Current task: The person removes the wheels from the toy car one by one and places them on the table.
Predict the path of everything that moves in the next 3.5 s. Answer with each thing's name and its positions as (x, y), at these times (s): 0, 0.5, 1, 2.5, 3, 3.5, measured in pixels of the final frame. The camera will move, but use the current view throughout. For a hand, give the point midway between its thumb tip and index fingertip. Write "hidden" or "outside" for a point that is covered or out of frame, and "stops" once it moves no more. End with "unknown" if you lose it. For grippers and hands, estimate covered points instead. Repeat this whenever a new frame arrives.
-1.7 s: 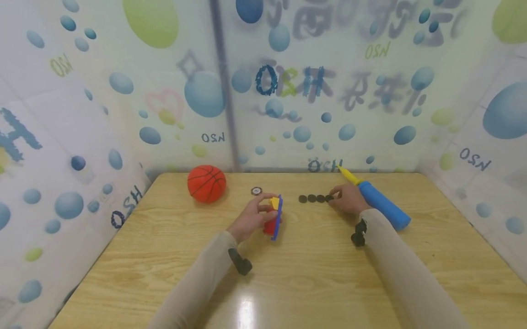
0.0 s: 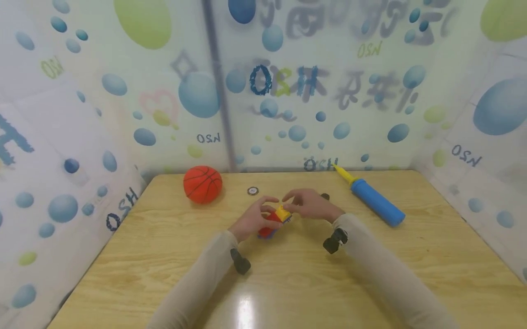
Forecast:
red, yellow and blue toy car: (275, 220) (274, 221) (278, 221) (278, 209) stops
left hand: (277, 213) (277, 215) (276, 218) (265, 208) stops
right hand: (278, 206) (278, 211) (283, 217) (287, 207) stops

